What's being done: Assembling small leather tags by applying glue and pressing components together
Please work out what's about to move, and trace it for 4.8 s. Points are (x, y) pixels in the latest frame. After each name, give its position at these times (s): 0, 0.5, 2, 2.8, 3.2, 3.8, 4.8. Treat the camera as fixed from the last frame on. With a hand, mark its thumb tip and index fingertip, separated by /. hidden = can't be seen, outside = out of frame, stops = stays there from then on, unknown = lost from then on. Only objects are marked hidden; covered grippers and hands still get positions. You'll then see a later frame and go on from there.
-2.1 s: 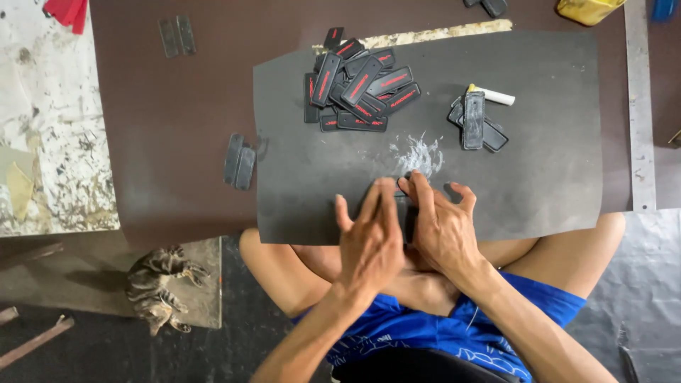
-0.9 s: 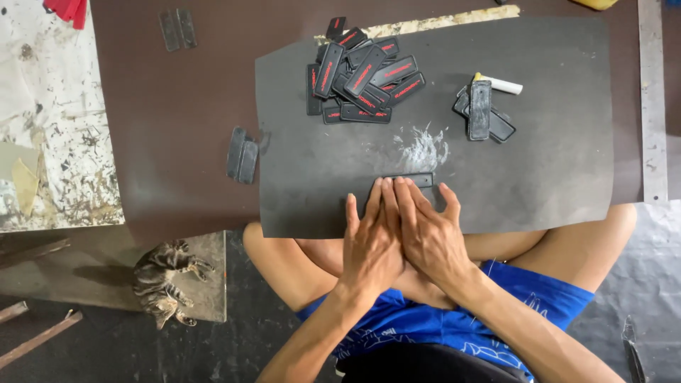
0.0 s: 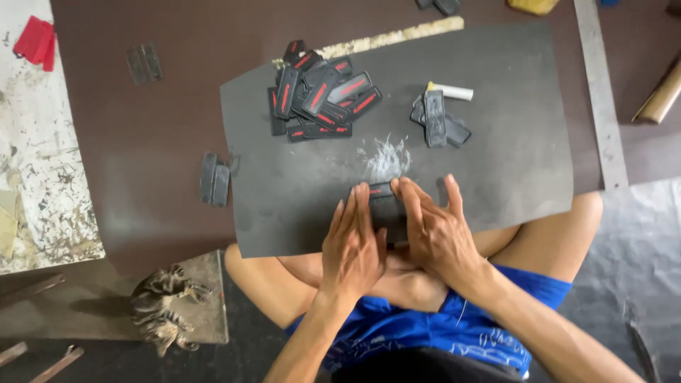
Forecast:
black leather tag with red lettering: (380, 190) (374, 175) (393, 172) (397, 166) (391, 172) (394, 174) (388, 173)
left hand: (384, 229)/(363, 189) (371, 190)/(367, 171) (377, 180)/(382, 183) (376, 183)/(377, 187) (383, 187)/(377, 190) (382, 186)/(380, 188) (383, 183)/(388, 174)
right hand: (398, 219)/(403, 175) (419, 207)/(403, 162) (404, 178)/(402, 178) (411, 181)/(410, 174) (403, 186)/(405, 184) (403, 186)/(404, 189) (396, 182)/(399, 179)

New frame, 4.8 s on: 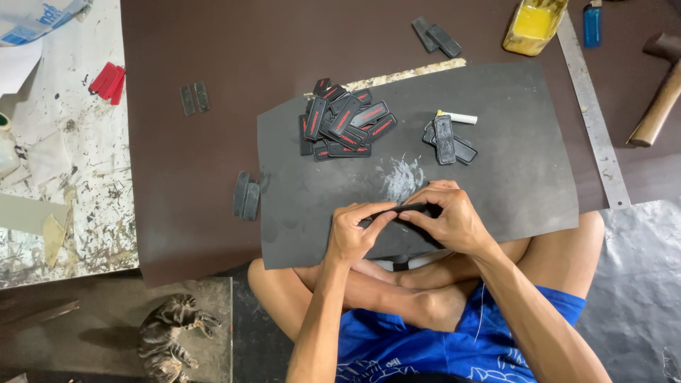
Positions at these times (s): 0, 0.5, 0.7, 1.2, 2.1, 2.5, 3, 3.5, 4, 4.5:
black leather tag with red lettering: (396, 212) (349, 130) (330, 127) (287, 120) stops
black leather tag with glued back: (445, 139) (445, 139) (445, 139) (445, 139) (453, 130) (458, 162) (406, 193) (399, 196) (409, 202) (409, 205)
thin dark label with red lettering: (202, 97) (202, 97) (202, 97) (202, 97) (202, 97) (202, 97) (202, 97) (218, 95) (230, 130) (296, 199)
thin dark gray label: (188, 100) (188, 100) (188, 100) (188, 100) (188, 100) (188, 100) (188, 100) (211, 91) (234, 122) (234, 122)
left hand: (392, 213)/(397, 206) (352, 142)/(350, 129) (334, 111)/(329, 107) (398, 168)/(406, 161) (392, 163)/(401, 161) (386, 166)/(393, 155) (222, 111)/(205, 96) (225, 113)/(216, 107) (243, 141)/(233, 135) (297, 201)/(303, 189)
right hand: (403, 216)/(406, 213) (438, 183)/(423, 188) (436, 188)/(424, 193) (453, 162)/(457, 140) (454, 149)/(461, 127) (451, 171)/(448, 157) (405, 205)/(403, 173) (398, 211)/(394, 176) (404, 213)/(402, 186) (409, 206)/(401, 194)

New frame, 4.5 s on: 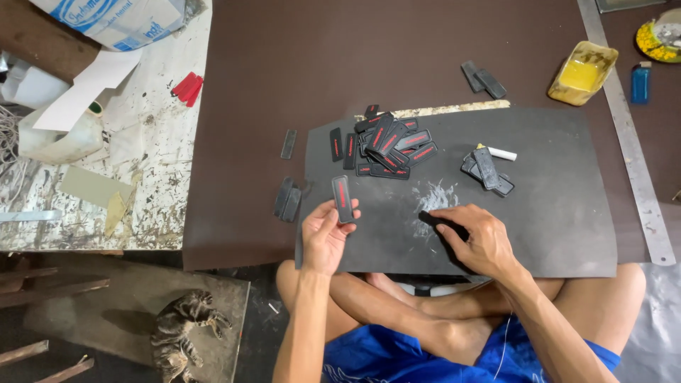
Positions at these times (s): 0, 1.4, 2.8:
black leather tag with glued back: (439, 223) (450, 227) (450, 184)
thin dark label with red lettering: (343, 199) (404, 229) (411, 167)
left hand: (335, 211)/(341, 201) (390, 236)/(391, 225) (396, 174)/(390, 160)
right hand: (439, 226)/(432, 214) (464, 229)/(457, 234) (466, 186)/(466, 179)

